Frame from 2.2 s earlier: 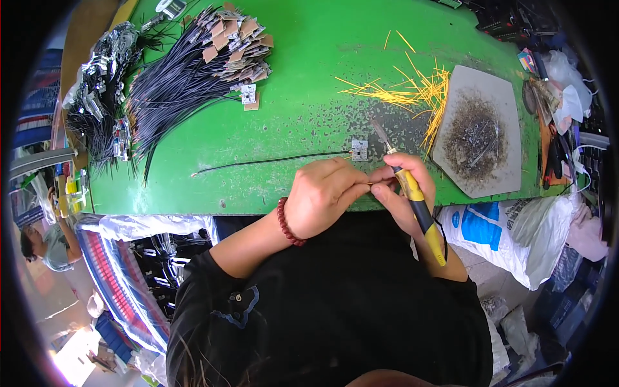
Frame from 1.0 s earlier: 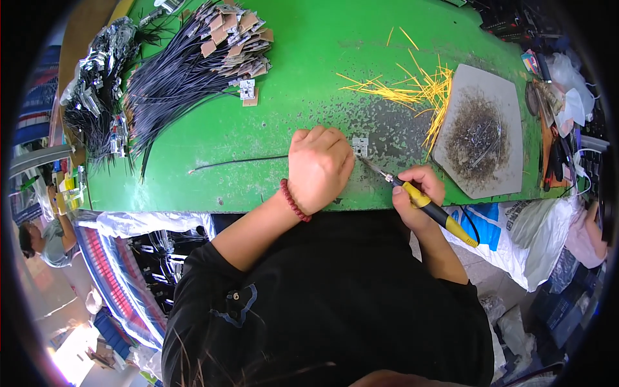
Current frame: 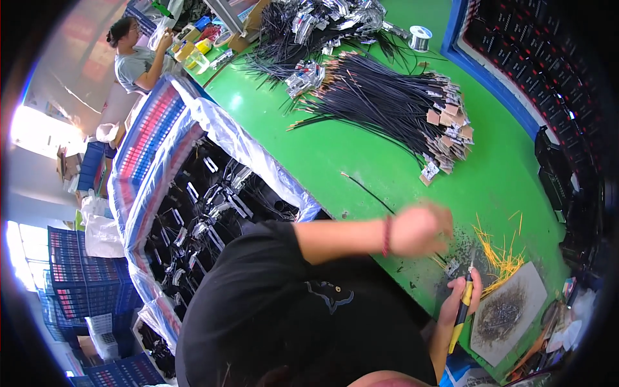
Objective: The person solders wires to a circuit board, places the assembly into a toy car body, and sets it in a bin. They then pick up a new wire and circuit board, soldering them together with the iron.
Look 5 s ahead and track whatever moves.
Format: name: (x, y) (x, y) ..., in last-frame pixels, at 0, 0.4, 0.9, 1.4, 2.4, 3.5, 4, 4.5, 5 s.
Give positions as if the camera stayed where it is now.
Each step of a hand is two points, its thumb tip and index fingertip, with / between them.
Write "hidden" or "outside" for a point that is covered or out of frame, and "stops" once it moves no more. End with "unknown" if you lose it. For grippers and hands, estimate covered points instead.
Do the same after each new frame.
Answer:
yellow and black soldering iron: (465, 300) (463, 304) (465, 302) (528, 356) (492, 289) (466, 300) (464, 304) (461, 311) (477, 369)
chrome part with thin black wires: hidden hidden (280, 33) (546, 243) (480, 157) (404, 165) stops
left hand: (440, 247)/(444, 236) (323, 83)/(315, 71) (289, 41)/(274, 19) (529, 228)/(549, 233) (468, 158)/(476, 144) (451, 275)/(455, 273) (448, 273)/(450, 270) (447, 273)/(450, 272) (441, 267)/(446, 267)
right hand: (462, 279)/(475, 268) (466, 282)/(476, 271) (465, 280)/(476, 267) (520, 322)/(552, 319) (493, 269)/(501, 265) (459, 278)/(474, 275) (454, 281)/(476, 280) (456, 286)/(474, 284) (486, 355)/(489, 339)

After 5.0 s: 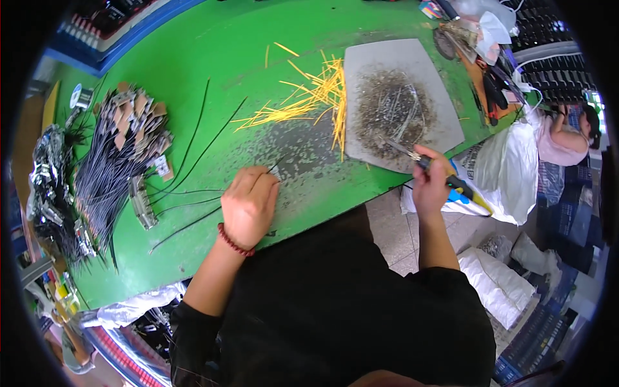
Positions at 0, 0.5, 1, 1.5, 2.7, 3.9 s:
yellow and black soldering iron: (447, 178) (456, 176) (453, 172) (380, 168) (369, 172) (372, 171)
right hand: (434, 161)/(417, 143) (437, 167)/(440, 159) (436, 164)/(440, 159) (354, 169)/(354, 162) (341, 174)/(343, 166) (339, 171)/(342, 164)

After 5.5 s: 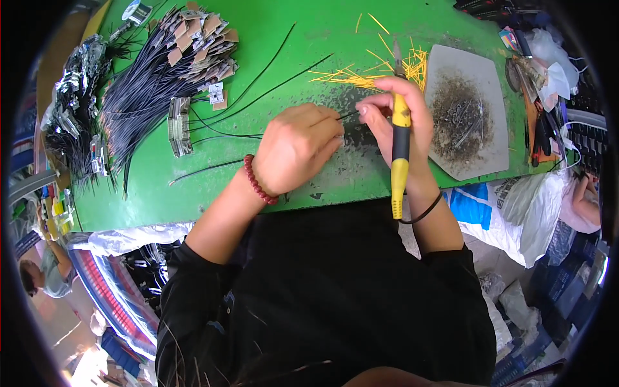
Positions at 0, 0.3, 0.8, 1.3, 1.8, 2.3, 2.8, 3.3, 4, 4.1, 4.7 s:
yellow and black soldering iron: (400, 118) (396, 141) (401, 156) (398, 155) (431, 163) (419, 163) (423, 164) (421, 164) (426, 168) stops
left hand: (338, 142)/(336, 131) (340, 130)/(336, 125) (336, 137)/(333, 136) (339, 146)/(335, 145) (328, 137)/(325, 137) (329, 135)/(326, 135) (331, 135)/(326, 136) (330, 133)/(325, 134) (332, 132)/(326, 134) (332, 132)/(326, 134) (320, 110)/(313, 106)
right hand: (363, 111)/(376, 85) (355, 124)/(374, 103) (363, 139)/(381, 118) (361, 140)/(375, 119) (412, 148)/(402, 131) (391, 154)/(398, 148) (396, 152)/(402, 148) (392, 152)/(398, 147) (397, 156)/(403, 150) (396, 157)/(402, 151) (405, 156)/(409, 151)

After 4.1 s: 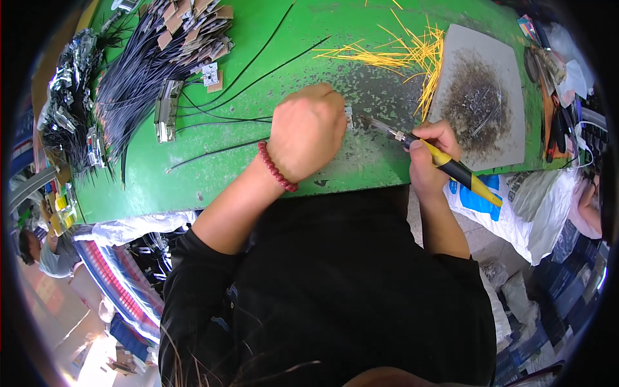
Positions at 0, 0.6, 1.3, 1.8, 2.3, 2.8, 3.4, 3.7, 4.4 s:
yellow and black soldering iron: (439, 157) (440, 159) (441, 158) (392, 113) (407, 114) (412, 143) (404, 128) (369, 138) (365, 139)
small circuit board with black cable: (348, 117) (348, 117) (348, 117) (348, 117) (348, 117) (348, 117) (348, 117) (340, 133) hidden
short yellow wire: hidden (321, 134) (321, 134) (321, 134) hidden hidden hidden hidden (311, 96)
left hand: (339, 113)/(333, 115) (326, 88)/(319, 84) (281, 20)/(265, 17) (303, 112)/(302, 107) (324, 123)/(324, 117) (335, 127)/(328, 121) (331, 135)/(326, 132) (329, 138)/(323, 135) (341, 131)/(339, 129)
right hand: (409, 142)/(416, 136) (419, 142)/(423, 137) (415, 139)/(420, 133) (349, 104)/(359, 74) (357, 99)/(367, 69) (364, 124)/(380, 97) (375, 118)/(363, 103) (357, 125)/(339, 119) (352, 130)/(340, 107)

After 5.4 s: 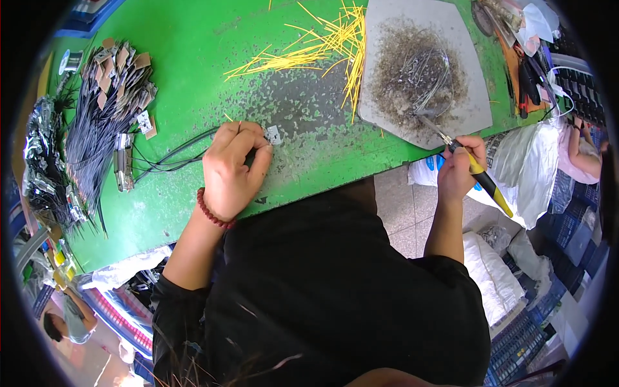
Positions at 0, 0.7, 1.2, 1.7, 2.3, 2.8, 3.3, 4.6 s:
yellow and black soldering iron: (471, 164) (395, 168) (374, 164) (377, 161) (379, 161) (371, 159) (375, 159) (329, 135)
left hand: (264, 147)/(260, 146) (268, 143)/(264, 141) (271, 142)/(265, 140) (271, 141)/(265, 141) (269, 140)/(264, 138) (270, 141)/(263, 139) (270, 136)/(264, 140) (269, 135)/(264, 133)
right hand: (456, 147)/(461, 140) (361, 157)/(365, 147) (337, 155)/(344, 145) (344, 153)/(349, 142) (348, 152)/(350, 142) (336, 151)/(341, 144) (342, 149)/(347, 133) (296, 126)/(295, 101)

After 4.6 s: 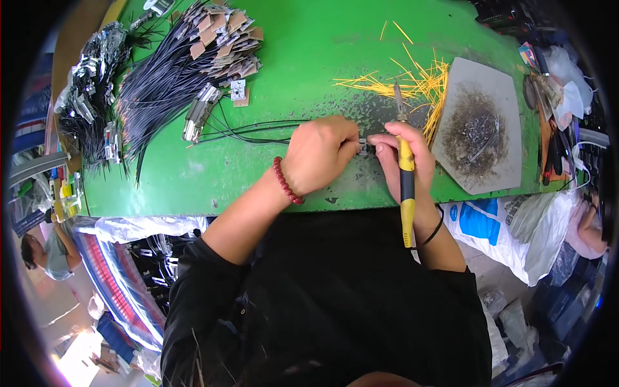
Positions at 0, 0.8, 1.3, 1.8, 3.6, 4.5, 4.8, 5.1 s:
yellow and black soldering iron: (405, 161) (407, 160) (402, 156) (392, 149) (438, 187) (435, 184) (430, 183) (437, 184)
right hand: (378, 145)/(387, 124) (377, 147)/(385, 126) (377, 144)/(382, 123) (367, 144)/(371, 120) (414, 177)/(421, 169) (409, 172)/(416, 166) stops

